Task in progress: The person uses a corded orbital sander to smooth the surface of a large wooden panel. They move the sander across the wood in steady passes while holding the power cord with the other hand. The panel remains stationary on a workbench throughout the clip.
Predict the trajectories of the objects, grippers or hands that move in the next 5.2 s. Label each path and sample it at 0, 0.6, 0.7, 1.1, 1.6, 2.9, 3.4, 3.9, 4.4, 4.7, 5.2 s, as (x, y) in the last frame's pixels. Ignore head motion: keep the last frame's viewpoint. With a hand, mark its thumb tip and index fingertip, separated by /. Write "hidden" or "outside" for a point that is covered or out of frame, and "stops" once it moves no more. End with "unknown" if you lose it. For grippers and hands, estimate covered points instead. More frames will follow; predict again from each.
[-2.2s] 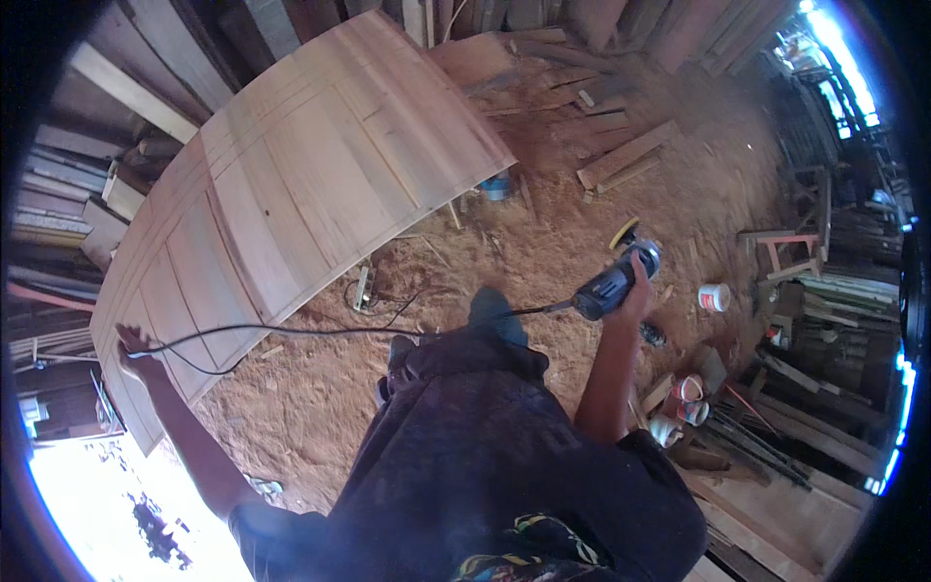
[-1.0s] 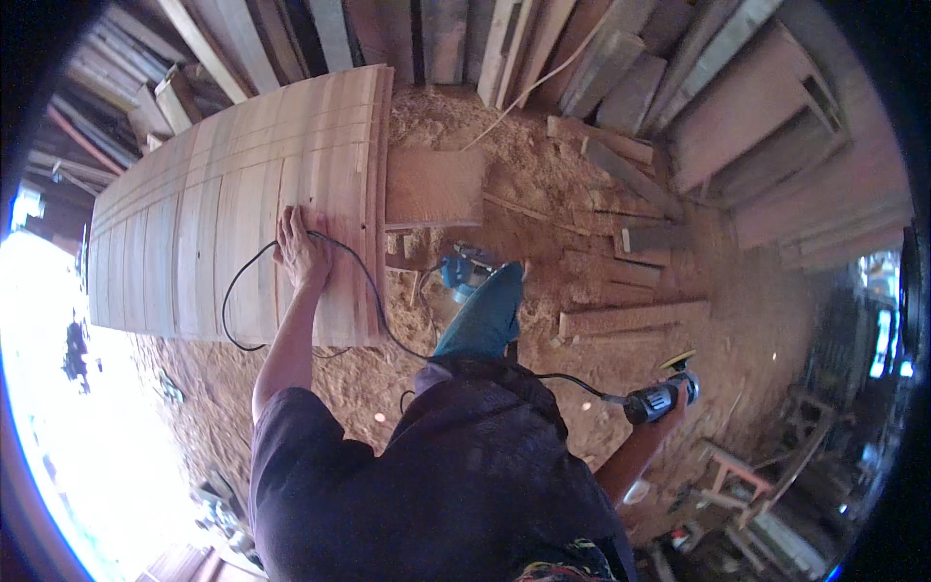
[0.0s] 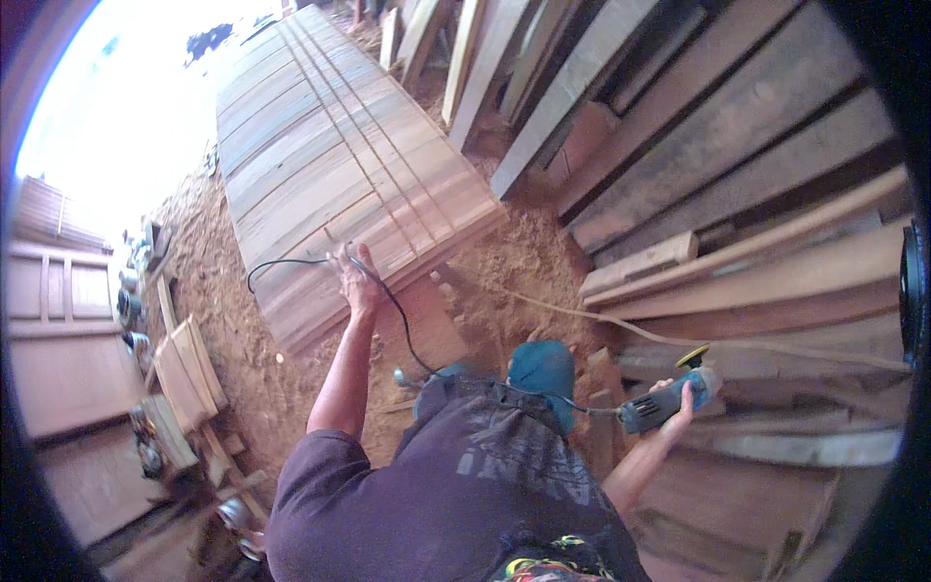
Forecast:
blue corded sander with yellow disc: (672, 399) (680, 192) (669, 169) (618, 104) (521, 60) (476, 96) (500, 182) (436, 84) (466, 213) (437, 160) (421, 148)
black power cord: (387, 291) (439, 286) (445, 288) (443, 299) (432, 298) (520, 243) (487, 308) (479, 310) (499, 300) (493, 314) (482, 298)
left hand: (362, 245)/(341, 243) (388, 245)/(366, 248) (385, 248)/(364, 253) (377, 267)/(366, 264) (360, 272)/(351, 282) (475, 236)/(481, 251) (481, 303)/(492, 287) (486, 307)/(490, 287) (485, 322)/(479, 301) (482, 330)/(475, 311) (466, 315)/(460, 298)
right hand: (692, 383)/(674, 381) (680, 168)/(670, 178) (668, 145)/(657, 156) (611, 81)/(603, 97) (510, 62)/(513, 66) (486, 108)/(469, 100) (522, 169)/(494, 165) (448, 97)/(436, 87) (486, 197)/(460, 189) (458, 156)/(435, 147) (446, 153)/(424, 148)

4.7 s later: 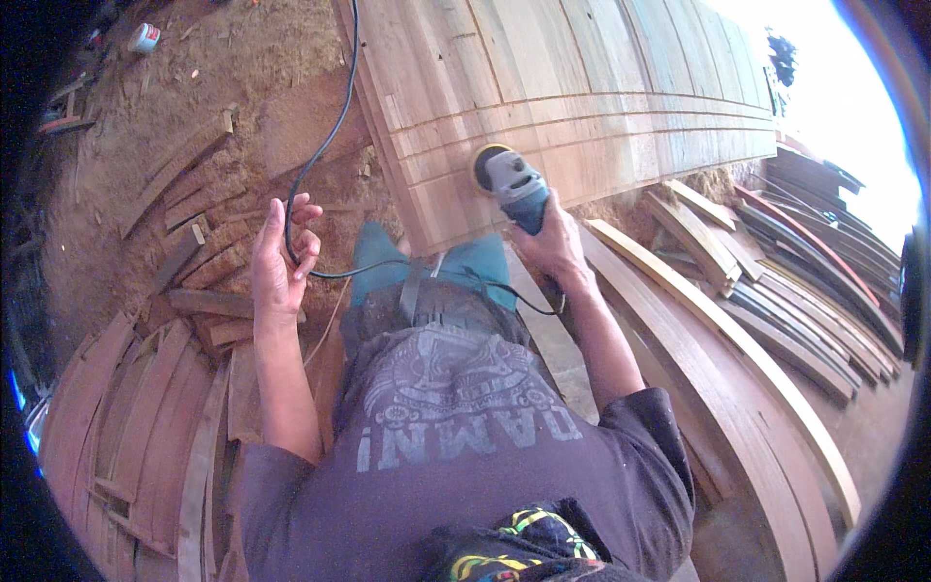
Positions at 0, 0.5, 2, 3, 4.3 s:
blue corded sander with yellow disc: (521, 196) (544, 183) (542, 134) (652, 176) (679, 209)
black power cord: (289, 218) (303, 208) (269, 225) (425, 206) (482, 219)
left hand: (269, 203)/(302, 197) (283, 186)/(314, 182) (252, 235)/(293, 243) (417, 186)/(447, 198) (484, 181)/(492, 191)
right hand: (516, 224)/(539, 201) (525, 210)/(544, 186) (542, 163)/(562, 143) (638, 191)/(650, 182) (663, 213)/(674, 208)

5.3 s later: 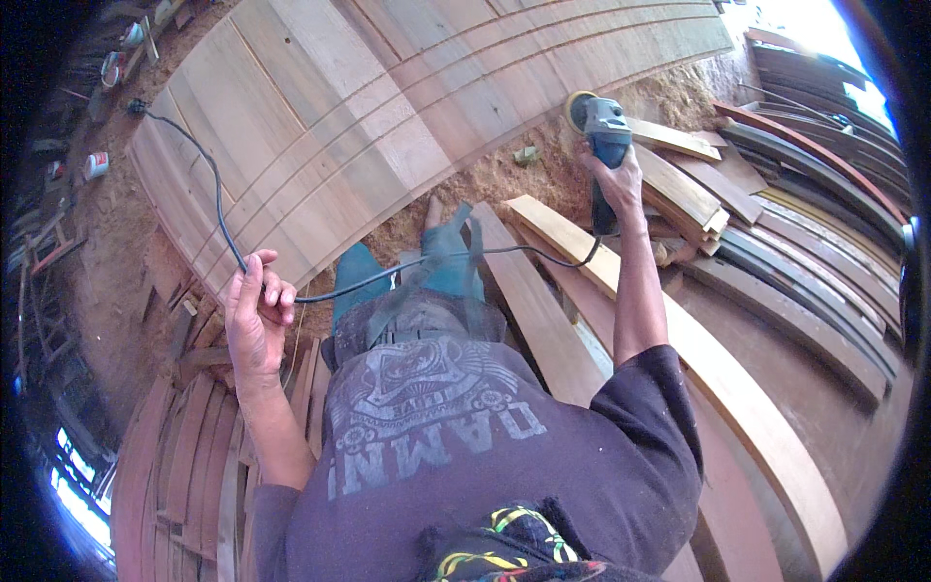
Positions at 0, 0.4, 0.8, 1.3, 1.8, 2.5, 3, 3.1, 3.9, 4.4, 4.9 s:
blue corded sander with yellow disc: (608, 145) (427, 217) (575, 122) (428, 148) (442, 139) (585, 58) (433, 171) (491, 154) (560, 138) (627, 108) (648, 81)
black power cord: (255, 279) (247, 268) (229, 323) (209, 300) (209, 278) (229, 259) (220, 251) (229, 249) (293, 166) (407, 91) (427, 81)
left hand: (245, 258)/(268, 254) (238, 244)/(262, 238) (214, 298)/(236, 286) (191, 284)/(213, 271) (191, 256)/(215, 245) (217, 235)/(241, 228) (206, 223)/(229, 216) (216, 219)/(239, 214) (295, 120)/(310, 128) (426, 61)/(427, 74) (440, 48)/(436, 62)
right hand: (582, 156)/(605, 140) (453, 244)/(462, 213) (543, 140)/(570, 127) (438, 182)/(453, 152) (443, 176)/(456, 146) (563, 74)/(583, 64) (454, 203)/(465, 168) (499, 187)/(517, 159) (564, 170)/(579, 149) (617, 133)/(629, 118) (641, 96)/(652, 90)

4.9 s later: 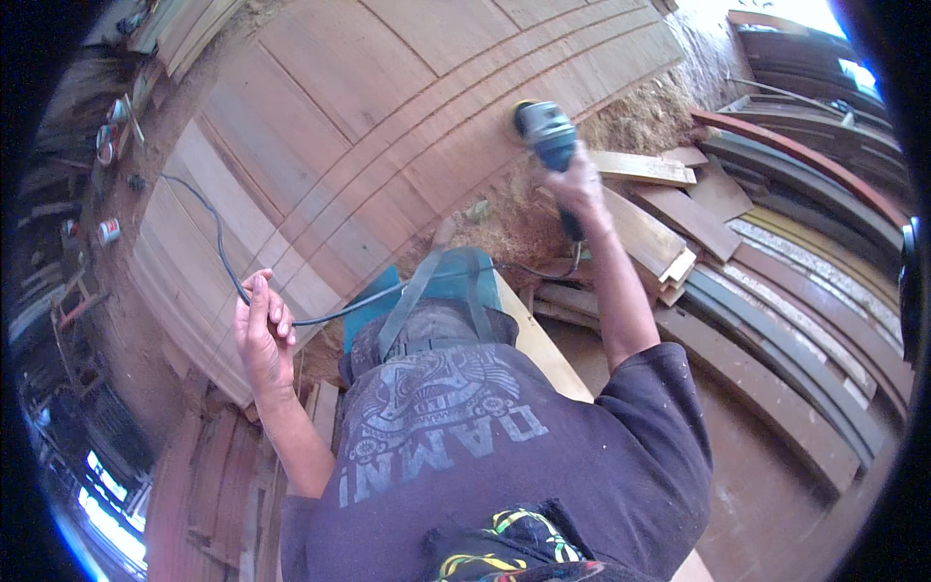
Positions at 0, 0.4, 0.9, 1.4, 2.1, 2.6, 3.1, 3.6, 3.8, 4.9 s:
blue corded sander with yellow disc: (551, 143) (416, 207) (553, 115) (392, 171) (561, 75) (589, 78) (538, 150) (617, 125) (648, 118) (605, 115)
black power cord: (255, 306) (262, 299) (248, 280) (220, 263) (314, 209) (364, 212) (368, 221) (381, 238) (384, 223) (530, 42)
left hand: (253, 278)/(266, 271) (261, 273)/(275, 267) (247, 254)/(266, 249) (222, 238)/(243, 231) (323, 176)/(336, 177) (370, 177)/(376, 180) (377, 189)/(385, 188) (389, 208)/(395, 208) (394, 192)/(399, 191) (545, 28)/(533, 41)
right hand: (541, 166)/(561, 150) (443, 234)/(447, 200) (530, 133)/(553, 114) (418, 198)/(426, 164) (558, 105)/(568, 88) (593, 104)/(606, 87) (557, 183)/(562, 153) (613, 150)/(626, 133) (632, 135)/(646, 121) (628, 140)/(631, 120)

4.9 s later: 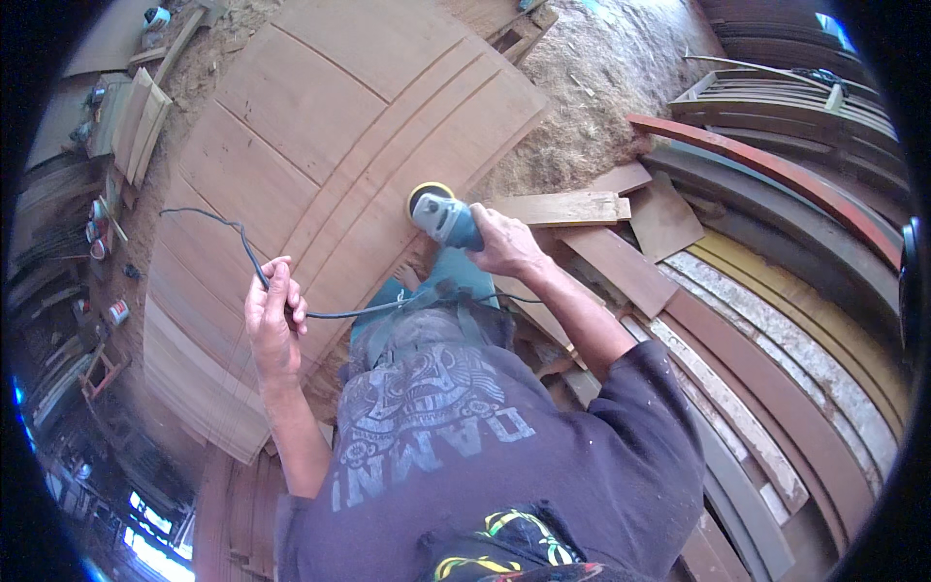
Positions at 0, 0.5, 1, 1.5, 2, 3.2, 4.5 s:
blue corded sander with yellow disc: (448, 221) (511, 137) (507, 101) (378, 179) (531, 66) (481, 197) (296, 284)
black power cord: (271, 288) (264, 304) (259, 328) (250, 342) (268, 343) (280, 366) (202, 494)
left hand: (277, 266)/(286, 262) (267, 278)/(278, 273) (257, 303)/(270, 296) (245, 325)/(257, 316) (263, 328)/(274, 316) (279, 354)/(286, 343) (196, 496)/(199, 481)
right hand: (479, 242)/(483, 213) (507, 168)/(525, 146) (501, 130)/(518, 105) (408, 197)/(409, 168) (515, 84)/(533, 66) (492, 228)/(505, 200) (314, 315)/(298, 277)

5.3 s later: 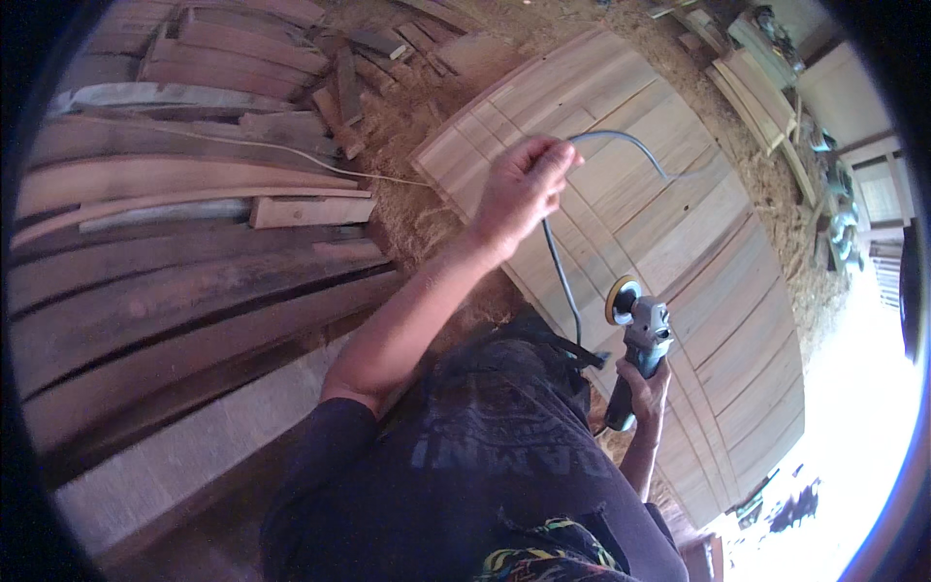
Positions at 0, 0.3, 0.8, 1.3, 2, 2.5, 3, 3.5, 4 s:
blue corded sander with yellow disc: (642, 349) (646, 356) (609, 344) (538, 264) (533, 156) (473, 187) (536, 150) (493, 180) (444, 205)
black power cord: (553, 148) (448, 136) (338, 62) (323, 50) outside outside outside (557, 8) (571, 71)
left hand: (568, 145)/(578, 166) (450, 125)/(469, 139) (335, 57)/(351, 66) (324, 25)/(336, 34) outside outside outside (568, 7)/(615, 15) (609, 61)/(634, 84)
right hand: (620, 362)/(633, 346) (626, 363)/(639, 350) (617, 330)/(619, 328) (560, 242)/(556, 242) (562, 148)/(557, 151) (495, 191)/(497, 200) (530, 127)/(532, 167) (493, 159)/(487, 195) (448, 181)/(433, 218)

